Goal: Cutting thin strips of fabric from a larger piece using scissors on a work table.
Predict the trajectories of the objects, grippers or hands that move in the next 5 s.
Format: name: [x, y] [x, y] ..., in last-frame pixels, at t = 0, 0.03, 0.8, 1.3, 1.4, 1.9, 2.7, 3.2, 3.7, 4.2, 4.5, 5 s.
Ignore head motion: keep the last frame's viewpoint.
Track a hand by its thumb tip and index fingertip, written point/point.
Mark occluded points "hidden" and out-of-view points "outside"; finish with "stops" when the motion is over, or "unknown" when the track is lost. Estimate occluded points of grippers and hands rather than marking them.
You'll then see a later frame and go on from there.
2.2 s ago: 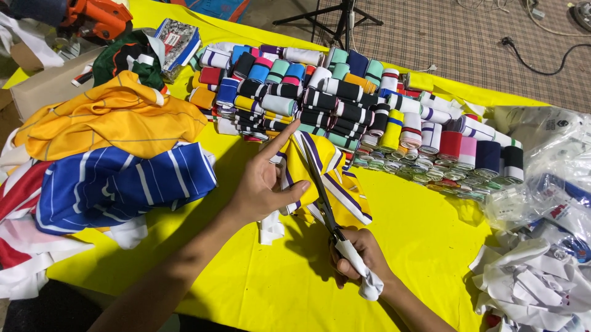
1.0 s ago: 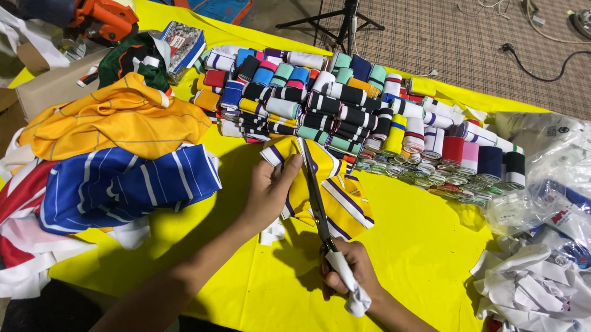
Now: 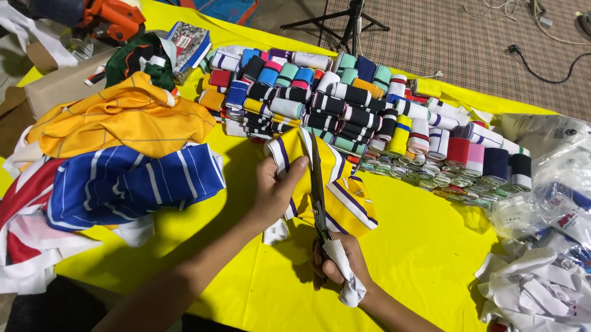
large scissors with cloth-wrapped handle: [320, 219] [321, 220] [321, 220] [321, 219] [321, 219] [317, 219] [386, 186] [378, 187] [379, 185] [385, 184] [374, 180] [366, 181]
yellow fabric with purple and white stripes: [319, 184] [319, 185] [318, 184] [318, 184] [318, 184] [313, 181] [313, 189] [313, 195] [321, 199] [324, 200] [321, 197] [313, 190]
left hand: [305, 164]/[300, 172] [305, 164]/[300, 171] [303, 162]/[301, 169] [303, 162]/[302, 166] [303, 162]/[301, 168] [273, 133]/[279, 156] [328, 195]/[325, 184] [292, 157]/[290, 121] [313, 193]/[332, 179] [295, 211]/[329, 174] [332, 199]/[321, 201] [316, 197]/[326, 181]
right hand: [325, 264]/[319, 265] [325, 264]/[320, 266] [314, 256]/[322, 266] [310, 253]/[327, 268] [311, 252]/[328, 269] [309, 259]/[331, 269] [348, 226]/[356, 228] [342, 218]/[347, 217] [345, 222]/[352, 215] [349, 217]/[355, 214] [341, 218]/[349, 215] [336, 217]/[343, 214]

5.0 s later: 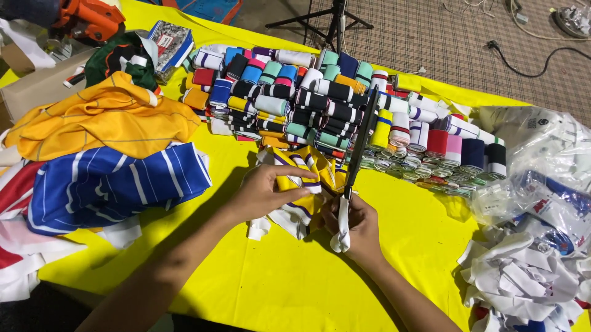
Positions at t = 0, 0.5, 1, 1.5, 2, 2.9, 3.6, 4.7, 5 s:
large scissors with cloth-wrapped handle: [352, 175] [355, 174] [351, 176] [331, 184] [371, 188] [346, 205] [349, 212] [347, 214] [345, 215]
yellow fabric with purple and white stripes: [300, 187] [302, 190] [300, 180] [300, 185] [317, 194] [311, 192] [310, 192] [315, 194] [315, 194]
left hand: [303, 194]/[313, 178] [307, 198]/[315, 189] [298, 177]/[309, 155] [279, 159]/[288, 140] [313, 190]/[319, 175] [296, 175]/[292, 153] [289, 181]/[295, 152] [301, 199]/[304, 159] [303, 200]/[306, 161]
right hand: [324, 212]/[331, 209] [324, 210]/[333, 204] [319, 217]/[324, 215] [310, 213]/[323, 208] [367, 238]/[373, 231] [353, 249]/[359, 242] [384, 253]/[376, 251] [377, 254]/[377, 257] [370, 252]/[373, 257]

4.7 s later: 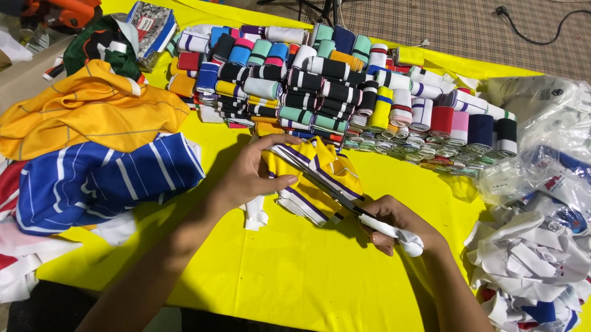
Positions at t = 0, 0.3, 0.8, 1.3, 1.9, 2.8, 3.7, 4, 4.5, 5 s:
right hand: [375, 241]/[375, 243] [367, 238]/[371, 243] [365, 237]/[368, 244] [363, 238]/[369, 244] [364, 237]/[371, 243] [356, 236]/[367, 242] [357, 237]/[368, 245] [357, 236]/[366, 244] stops

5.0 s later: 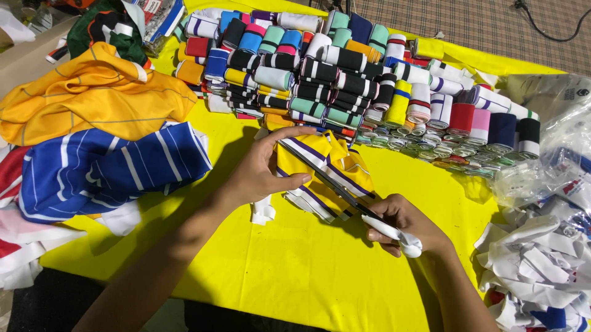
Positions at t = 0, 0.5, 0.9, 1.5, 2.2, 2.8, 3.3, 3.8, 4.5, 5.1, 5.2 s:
large scissors with cloth-wrapped handle: [348, 197] [351, 186] [332, 196] [316, 201] [309, 206] [313, 205] [314, 204] [318, 202] stops
yellow fabric with purple and white stripes: [320, 175] [315, 165] [314, 165] [310, 165] [309, 165] [313, 165] [315, 165] [317, 163] stops
left hand: [309, 185]/[312, 136] [285, 142]/[267, 108] [274, 138]/[256, 99] [279, 138]/[240, 94] [271, 131]/[236, 108] [283, 139]/[254, 95] [287, 149]/[273, 104] [293, 157]/[265, 95] [298, 160]/[267, 96] stops
right hand: [365, 236]/[372, 242] [358, 216]/[368, 235] [340, 235]/[358, 248] [320, 245]/[332, 256] [323, 241]/[315, 255] [329, 244]/[319, 254] [329, 251]/[324, 258] [334, 254]/[326, 254] stops

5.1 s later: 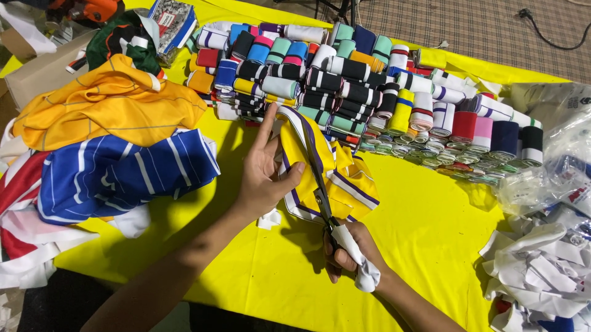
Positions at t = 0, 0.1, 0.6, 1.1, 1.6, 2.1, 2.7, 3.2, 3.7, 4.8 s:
left hand: [304, 165]/[272, 105] [304, 165]/[271, 105] [305, 165]/[272, 104] [305, 165]/[273, 105] [305, 167]/[273, 106] [291, 148]/[254, 103] [282, 160]/[262, 111] [280, 145]/[249, 108] [292, 154]/[275, 113] [301, 161]/[277, 121]
right hand: [338, 255]/[330, 257] [337, 254]/[330, 255] [331, 253]/[334, 255] [328, 248]/[335, 254] [322, 246]/[340, 259] [323, 245]/[340, 257] [344, 254]/[339, 266] [324, 261]/[331, 266] [340, 265]/[329, 268] [339, 263]/[327, 263]

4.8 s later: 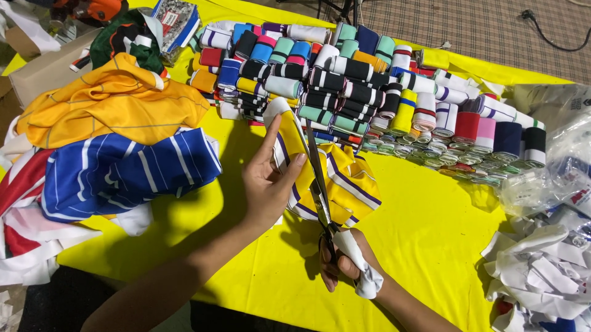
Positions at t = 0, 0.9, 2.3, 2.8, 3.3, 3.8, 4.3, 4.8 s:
left hand: [303, 159]/[280, 120] [305, 162]/[282, 123] [290, 150]/[261, 107] [297, 157]/[281, 119] [303, 164]/[282, 125] [303, 166]/[280, 127] [305, 168]/[282, 127] [290, 153]/[280, 124]
right hand: [340, 262]/[328, 262] [332, 257]/[331, 266] [316, 253]/[334, 261] [340, 265]/[328, 263] [345, 264]/[331, 263] [341, 262]/[331, 264] [334, 259]/[334, 268] [328, 258]/[329, 264]

